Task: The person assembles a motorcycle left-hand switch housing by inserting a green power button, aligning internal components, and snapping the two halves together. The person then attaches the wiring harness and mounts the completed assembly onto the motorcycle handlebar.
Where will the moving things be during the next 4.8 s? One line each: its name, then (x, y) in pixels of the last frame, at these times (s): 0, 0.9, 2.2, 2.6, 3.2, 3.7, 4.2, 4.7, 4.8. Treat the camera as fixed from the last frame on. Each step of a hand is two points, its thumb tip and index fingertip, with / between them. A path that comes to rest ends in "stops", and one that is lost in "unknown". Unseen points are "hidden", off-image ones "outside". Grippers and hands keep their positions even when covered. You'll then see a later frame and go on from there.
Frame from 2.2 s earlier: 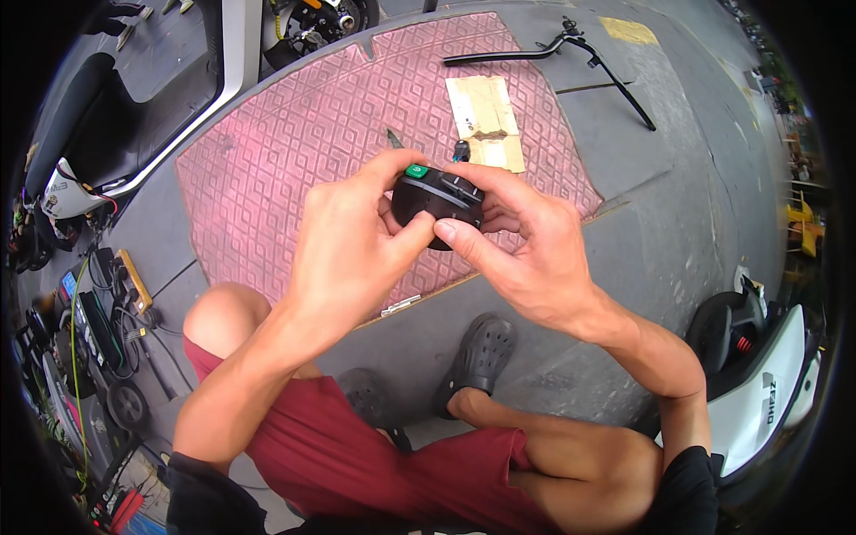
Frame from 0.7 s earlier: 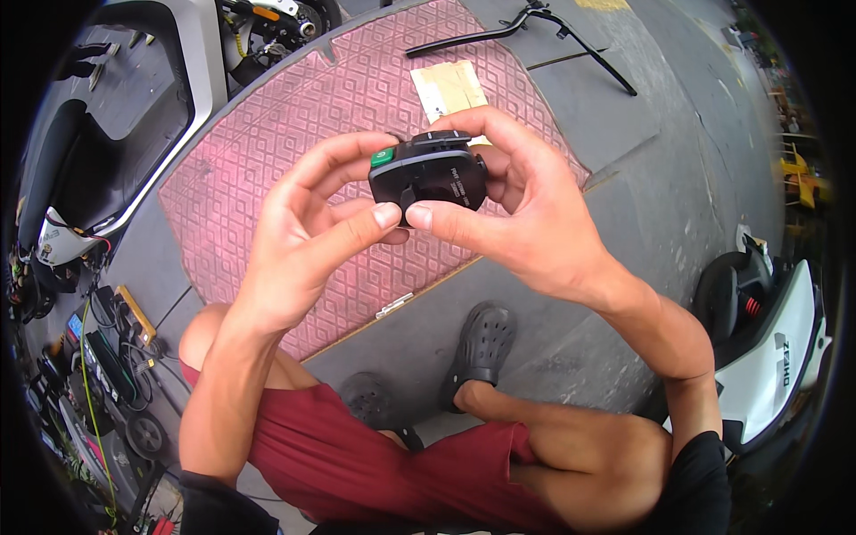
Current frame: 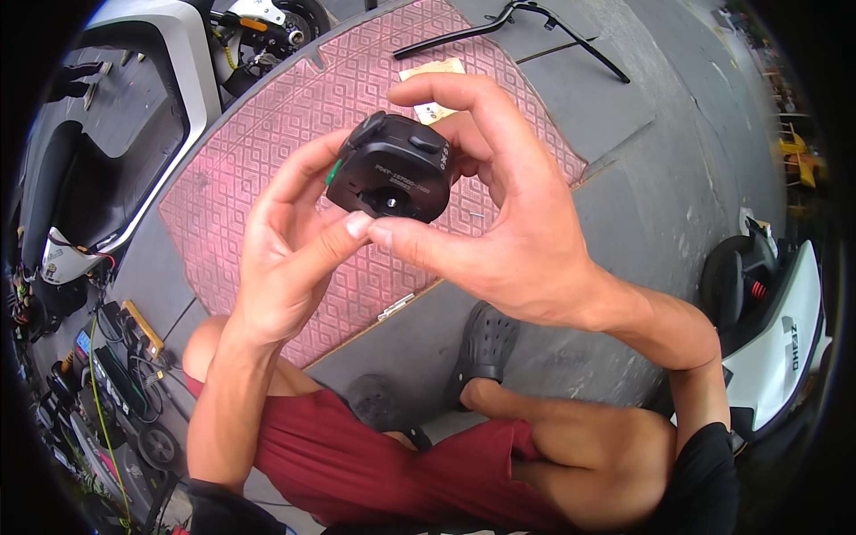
black switch housing with green button and cable: (391, 169) (411, 174) (359, 206) (357, 209) (371, 190) (381, 163) (394, 160) (409, 159) (409, 158)
left hand: (370, 219)/(356, 137) (396, 227)/(373, 154) (387, 232)/(352, 149) (303, 193)/(363, 154) (357, 185)/(383, 163) (394, 192)/(366, 137) (393, 216)/(378, 135) (399, 224)/(387, 142) (397, 221)/(387, 142)
right hand: (394, 237)/(406, 104) (405, 225)/(411, 140) (381, 257)/(348, 170) (428, 259)/(396, 100) (413, 246)/(388, 122) (399, 221)/(422, 85) (414, 231)/(412, 96) (409, 210)/(410, 119) (410, 208)/(406, 117)

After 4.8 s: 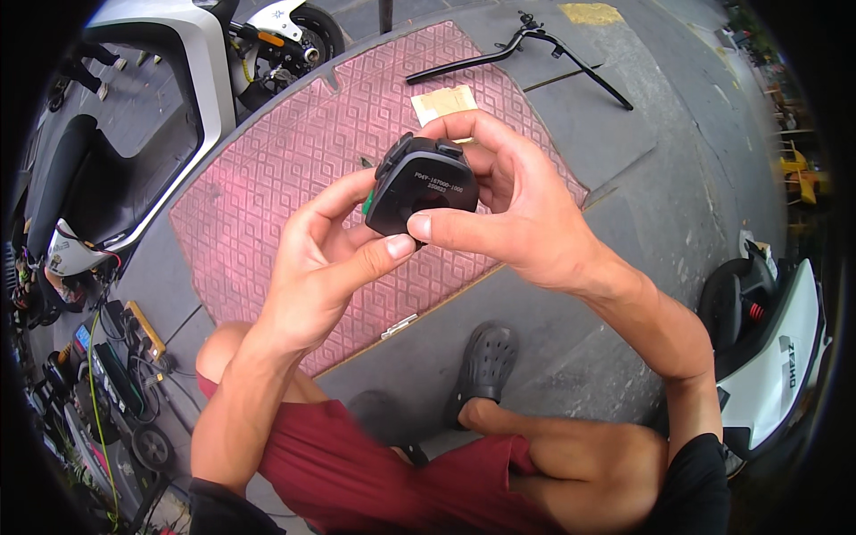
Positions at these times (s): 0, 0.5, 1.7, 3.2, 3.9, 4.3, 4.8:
black switch housing with green button and cable: (420, 187) (412, 201) (408, 199) (382, 319) (413, 227) (386, 206) (396, 203)
left hand: (407, 246)/(399, 171) (395, 240)/(396, 185) (395, 223)/(393, 182) (409, 288)/(354, 239) (403, 273)/(414, 218) (329, 225)/(384, 226) (374, 241)/(402, 225)
right hand: (419, 235)/(418, 149) (444, 206)/(412, 168) (427, 232)/(416, 180) (430, 296)/(440, 296) (424, 282)/(417, 196) (452, 226)/(412, 152) (433, 250)/(406, 156)

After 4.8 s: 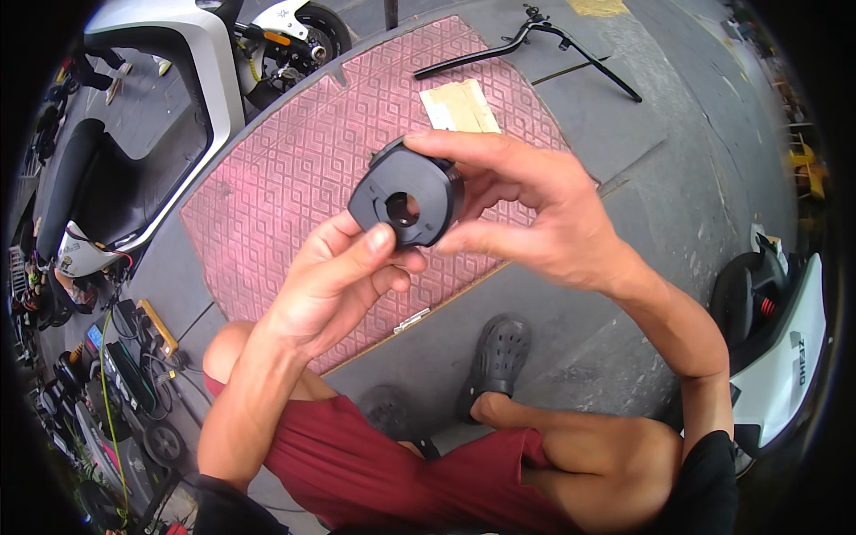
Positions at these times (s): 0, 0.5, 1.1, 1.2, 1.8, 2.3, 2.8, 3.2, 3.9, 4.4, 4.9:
black switch housing with green button and cable: (407, 195) (384, 202) (374, 207) (369, 198) (394, 212) (416, 242) (190, 185) (253, 236) (129, 318) (152, 341) (154, 359)
left hand: (385, 233)/(414, 217) (374, 205)/(406, 185) (307, 221)/(388, 177) (333, 217)/(383, 174) (421, 272)/(366, 157) (377, 287)/(405, 186) (164, 191)/(204, 170) (229, 226)/(248, 203) (84, 322)/(119, 291) (126, 333)/(140, 329) (130, 342)/(139, 325)
right hand: (445, 241)/(416, 147) (448, 243)/(420, 173) (477, 282)/(443, 198) (478, 263)/(434, 212) (483, 212)/(464, 189) (455, 288)/(415, 200) (502, 224)/(497, 211) (491, 233)/(485, 224) (333, 287)/(320, 277) (340, 279)/(334, 274) (338, 280)/(335, 276)

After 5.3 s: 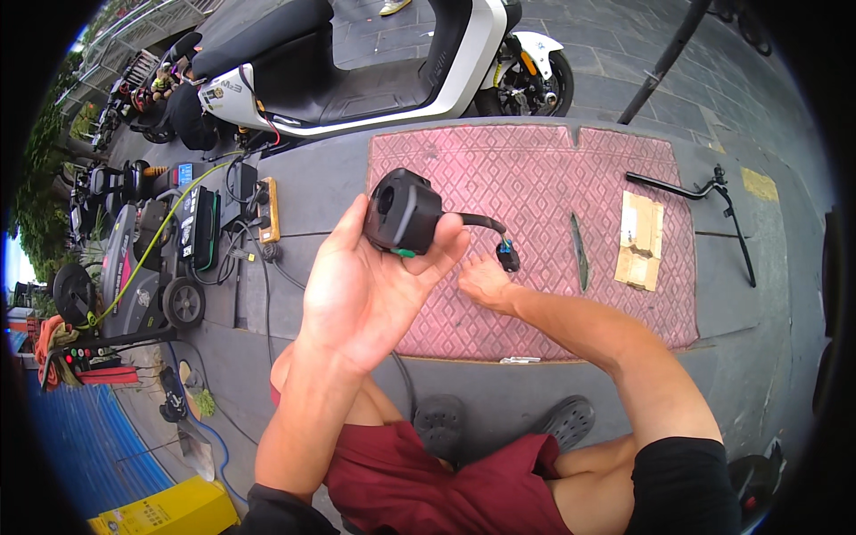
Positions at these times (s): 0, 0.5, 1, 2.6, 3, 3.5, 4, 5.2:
black switch housing with green button and cable: (403, 213) (487, 208) (594, 228) hidden hidden hidden hidden hidden
left hand: (370, 197)/(420, 192) (434, 180)/(482, 166) (576, 192)/(571, 178) unknown
right hand: (473, 284)/(475, 283) (490, 291)/(489, 285) (511, 299)/(513, 292) unknown

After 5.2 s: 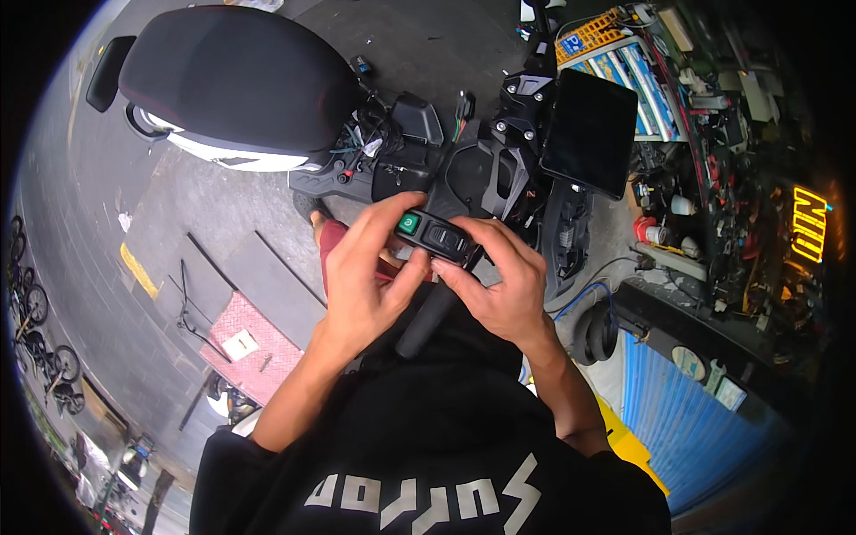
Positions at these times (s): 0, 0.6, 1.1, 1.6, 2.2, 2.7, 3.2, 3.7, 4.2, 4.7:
black switch housing with green button and cable: (436, 237) (440, 221) (427, 247) (455, 296) (436, 288) (446, 277) (425, 225) (433, 225) (419, 206) (426, 198)
left hand: (414, 252)/(413, 202) (436, 237)/(426, 197) (422, 284)/(418, 217) (441, 321)/(438, 275) (429, 304)/(425, 265) (425, 300)/(417, 251) (403, 252)/(399, 204) (410, 226)/(423, 196) (390, 210)/(405, 178) (410, 196)/(418, 167)
right hand: (441, 265)/(456, 222) (452, 235)/(449, 223) (444, 294)/(449, 243) (458, 325)/(460, 270) (446, 281)/(443, 255) (467, 290)/(482, 243) (481, 258)/(487, 219) (466, 263)/(479, 230) (449, 233)/(454, 203) (452, 229)/(454, 211)

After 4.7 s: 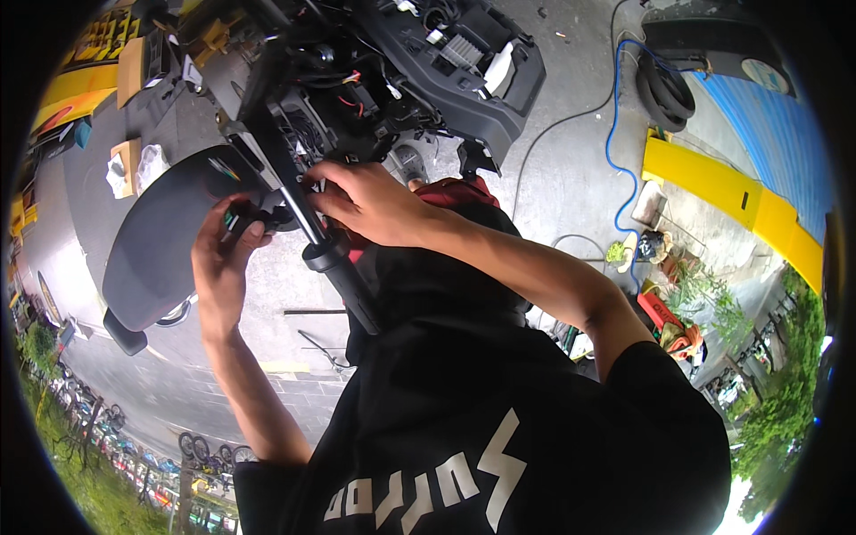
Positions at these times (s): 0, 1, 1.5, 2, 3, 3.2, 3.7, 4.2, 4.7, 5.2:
black switch housing with green button and cable: (272, 213) (326, 220) (350, 226) (343, 235) (324, 232) (320, 241) (318, 240) (306, 242) (299, 247) (280, 262)
left hand: (259, 228)/(247, 200) (319, 230)/(298, 201) (329, 226)/(322, 203) (306, 227)/(317, 203) (306, 237)/(315, 198) (328, 247)/(312, 209) (283, 245)/(296, 221) (257, 253)/(281, 227) (242, 266)/(259, 227) (239, 272)/(256, 227)
right hand: (315, 202)/(309, 184) (356, 231)/(323, 200) (383, 246)/(350, 214) (357, 265)/(324, 223) (351, 252)/(300, 228) (344, 250)/(285, 219) (339, 240)/(332, 216) (333, 221)/(312, 218) (322, 258)/(322, 225) (338, 226)/(316, 225)

